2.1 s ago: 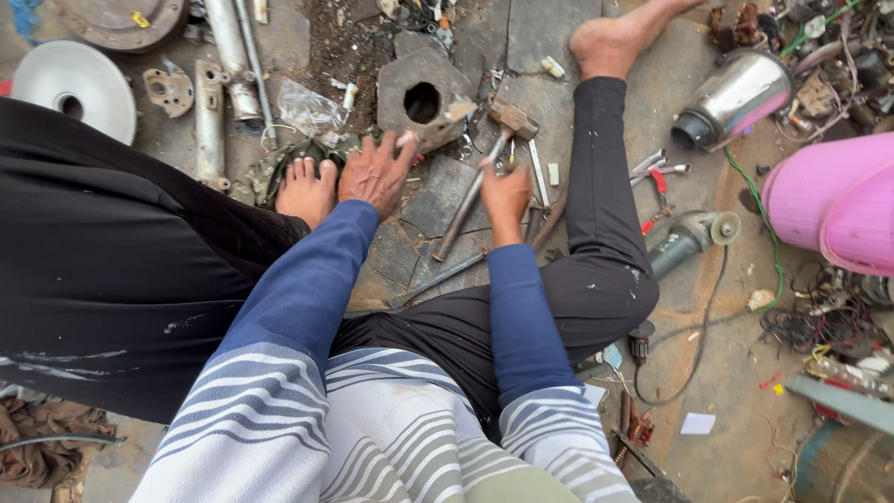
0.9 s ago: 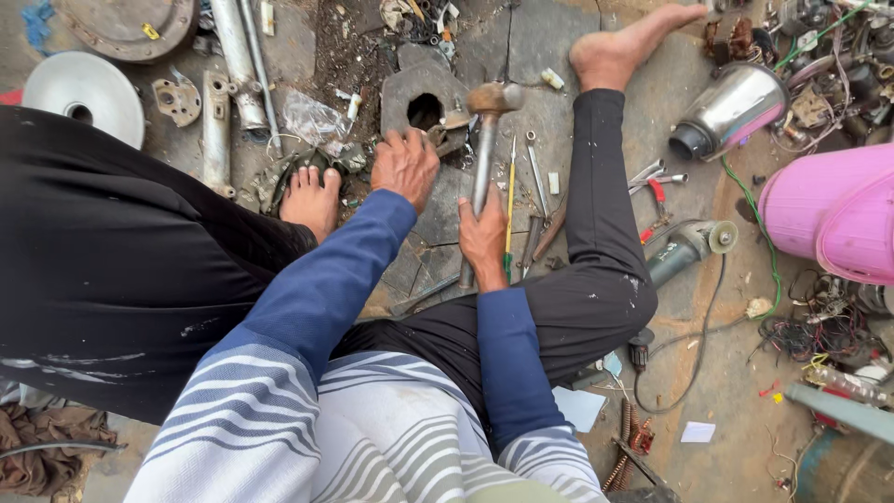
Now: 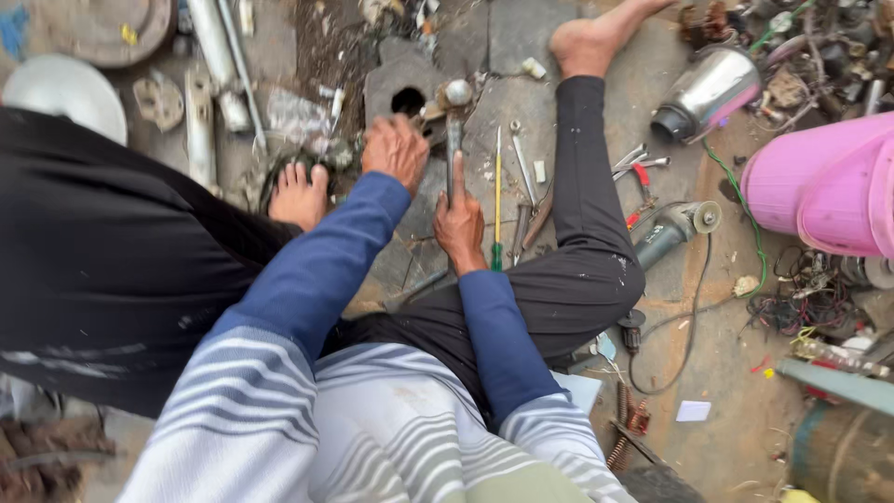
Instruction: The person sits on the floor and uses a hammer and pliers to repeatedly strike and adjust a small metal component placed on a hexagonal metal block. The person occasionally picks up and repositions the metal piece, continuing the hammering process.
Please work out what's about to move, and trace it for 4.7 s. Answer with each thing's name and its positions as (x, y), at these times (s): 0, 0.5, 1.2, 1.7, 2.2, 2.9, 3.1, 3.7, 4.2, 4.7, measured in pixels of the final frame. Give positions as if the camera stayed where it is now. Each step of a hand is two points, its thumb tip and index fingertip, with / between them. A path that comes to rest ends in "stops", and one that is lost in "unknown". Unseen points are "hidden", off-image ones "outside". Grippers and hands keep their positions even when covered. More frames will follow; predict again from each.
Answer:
steel-handled hammer: (454, 154) (504, 158) (486, 165) (487, 164) (465, 175) (473, 182) (475, 185) (462, 180) stops
red-handled pliers: (424, 135) (425, 136) (426, 138) (418, 145) (411, 158) (411, 168) (411, 166) (412, 164) (408, 159) (412, 146)
left hand: (410, 156)/(402, 145) (397, 149)/(396, 142) (404, 156)/(396, 150) (404, 167)/(404, 151) (404, 172)/(394, 172) (411, 179)/(398, 190) (412, 174)/(404, 194) (415, 169)/(408, 191) (415, 164)/(406, 185) (416, 165)/(404, 174)
right hand: (448, 194)/(471, 154) (467, 196)/(499, 166) (467, 202)/(486, 170) (475, 196)/(492, 171) (457, 197)/(476, 179) (465, 198)/(471, 183) (467, 200)/(474, 186) (455, 204)/(471, 184) stops

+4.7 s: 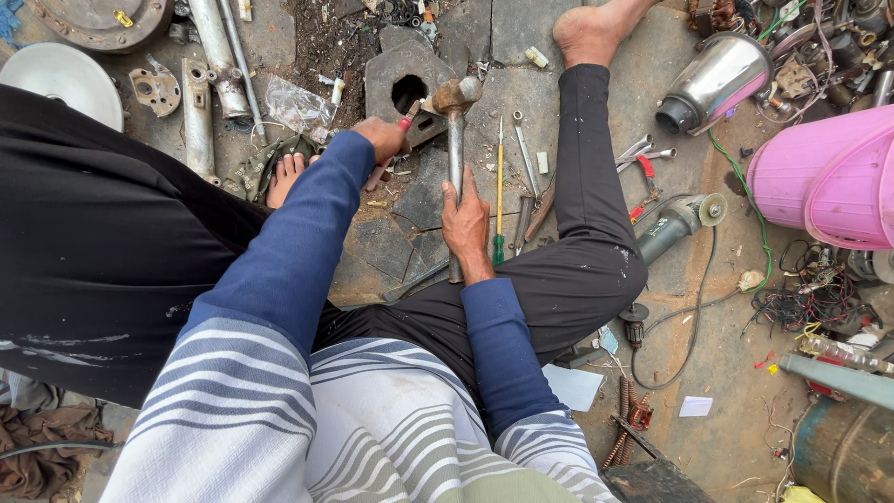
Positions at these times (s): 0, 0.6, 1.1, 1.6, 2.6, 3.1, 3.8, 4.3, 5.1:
red-handled pliers: (404, 126) (398, 110) (392, 107) (383, 109) (387, 113) (383, 112) (381, 119) stops
left hand: (407, 145)/(396, 154) (402, 107)/(393, 126) (383, 102)/(393, 112) (375, 147)/(371, 103) (370, 111)/(351, 96) (385, 123)/(362, 98) (363, 134)/(359, 128) (345, 131)/(337, 121) (349, 129)/(389, 127)

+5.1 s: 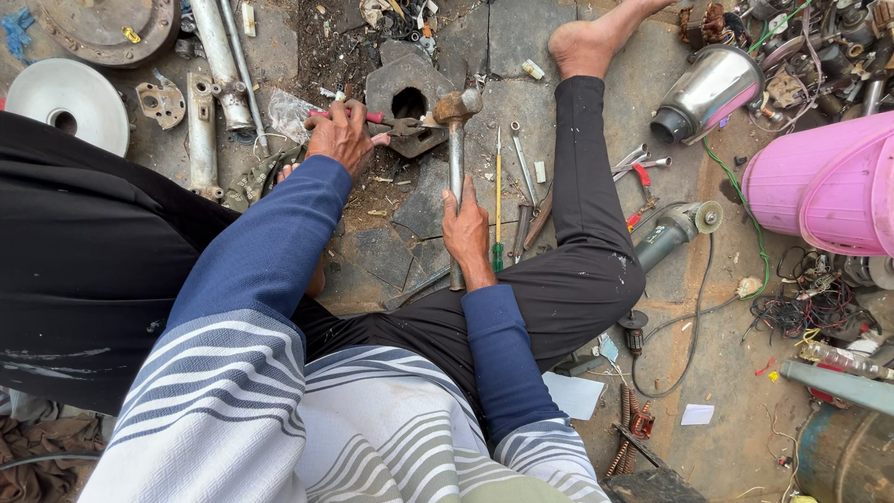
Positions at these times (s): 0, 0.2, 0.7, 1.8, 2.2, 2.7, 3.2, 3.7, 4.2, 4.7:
steel-handled hammer: (457, 168) (456, 166) (453, 166) (454, 145) (472, 138) (457, 151) (466, 147) (472, 146) (498, 153) (549, 164)
red-handled pliers: (380, 126) (382, 124) (392, 127) (401, 104) (415, 102) hidden hidden hidden hidden hidden
small flat metal piece: (429, 120) (428, 119) (428, 119) (427, 92) (433, 97) (434, 98) (436, 99) (440, 101) stops
left hand: (347, 135)/(387, 133) (336, 133)/(384, 135) (350, 123)/(375, 102) (364, 102)/(365, 94) (387, 109)/(372, 105) (405, 125)/(404, 114) (402, 110)/(384, 108) (399, 104)/(382, 104) (405, 105)/(391, 105) (403, 103)/(384, 108)
right hand: (447, 193)/(469, 173) (447, 192)/(468, 173) (445, 192)/(466, 172) (448, 174)/(468, 150) (470, 169)/(488, 142) (457, 170)/(466, 138) (467, 172)/(483, 143) (472, 178)/(463, 186) (484, 178)/(473, 189) (516, 191)/(495, 188)

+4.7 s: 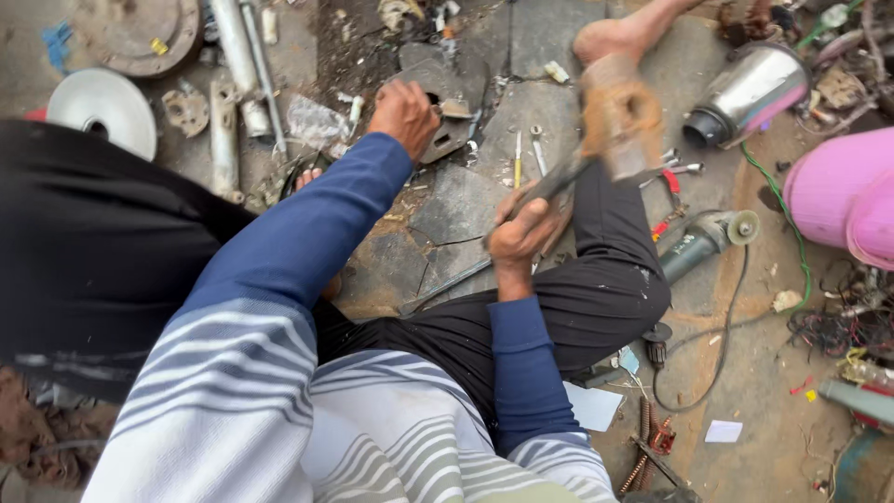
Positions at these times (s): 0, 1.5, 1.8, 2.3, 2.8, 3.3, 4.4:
steel-handled hammer: (559, 176) (469, 167) (492, 164) (478, 155) (595, 168) (493, 147) (468, 167)
right hand: (523, 204)/(504, 199) (472, 193)/(470, 200) (487, 185)/(472, 205) (472, 176)/(468, 194) (545, 205)/(523, 199) (493, 179)/(480, 195) (479, 195)/(477, 196)

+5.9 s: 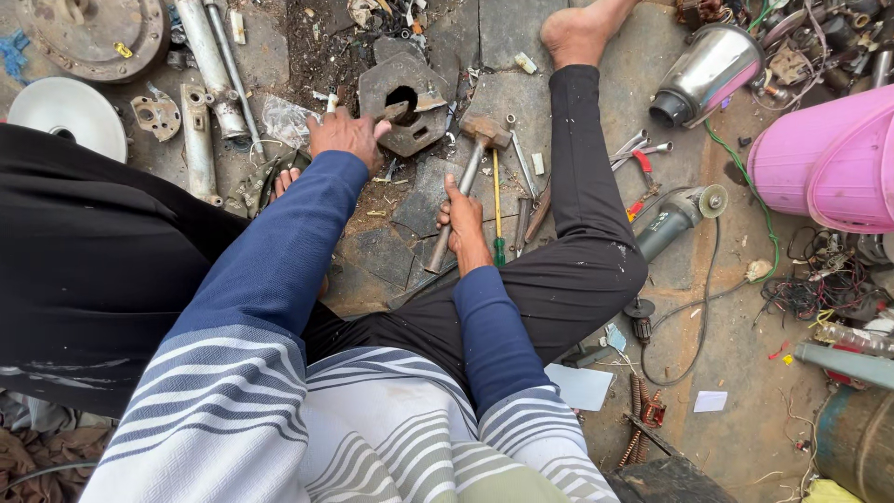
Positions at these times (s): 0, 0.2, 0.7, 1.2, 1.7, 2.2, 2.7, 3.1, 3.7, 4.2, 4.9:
steel-handled hammer: (468, 179) (467, 178) (450, 190) stops
red-handled pliers: (381, 120) (384, 130) (381, 123) (380, 122) (381, 115) (376, 121) (383, 130) (404, 142) (410, 145) (412, 155) (419, 161)
small flat metal piece: (429, 102) (429, 102) (429, 102) (429, 102) (429, 102) (429, 102) (437, 114) (467, 113) (480, 126) (473, 139) (468, 142)
left hand: (373, 144)/(366, 128) (377, 161)/(371, 143) (389, 140)/(375, 148) (388, 137)/(377, 141) (390, 133)/(382, 139) (387, 148)/(379, 147) (393, 157)/(383, 161) (412, 171)/(403, 167) (418, 173)/(407, 170) (417, 177)/(404, 182) (416, 177)/(404, 169)
right hand: (451, 175)/(452, 198) (447, 182)/(449, 199) (501, 173)/(510, 175) (524, 186)/(532, 187) (510, 36)/(547, 14) (438, 112)/(440, 83) (434, 125)/(448, 109) (467, 124)/(472, 108) (485, 133)/(487, 126) (483, 137)/(489, 121) (477, 137)/(471, 125)

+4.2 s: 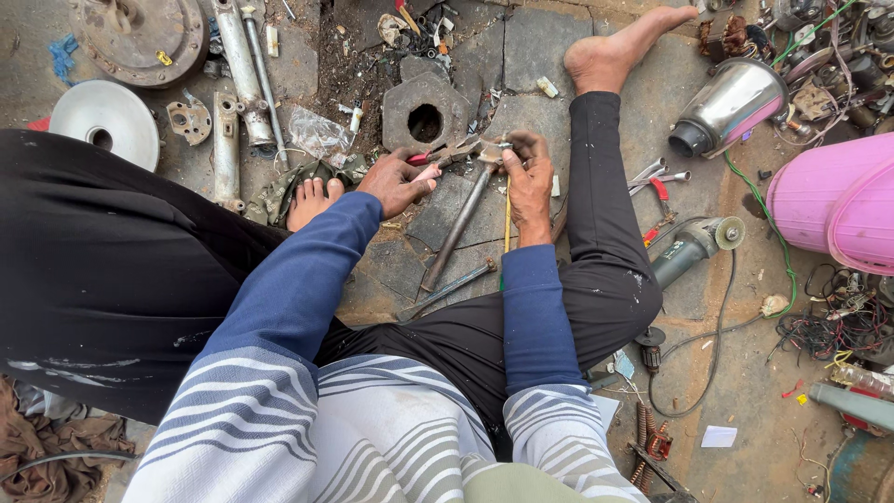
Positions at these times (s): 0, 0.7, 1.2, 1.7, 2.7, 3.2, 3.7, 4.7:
red-handled pliers: (432, 163) (438, 170) (410, 186) (375, 167) (372, 170) (370, 168) (359, 171) (348, 158)
small flat metal piece: (493, 151) (488, 153) (456, 162) (405, 134) (403, 137) (403, 138) (405, 143) (399, 136)
left hand: (435, 186)/(421, 190) (435, 186)/(423, 177) (400, 210)/(393, 181) (360, 197)/(351, 178) (362, 196)/(349, 183) (363, 193)/(345, 174) (346, 197)/(338, 175) (334, 176)/(336, 160)
right hand: (504, 150)/(510, 134) (497, 150)/(493, 137) (458, 157)/(455, 141) (482, 169)/(491, 164) (403, 151)/(406, 141) stops

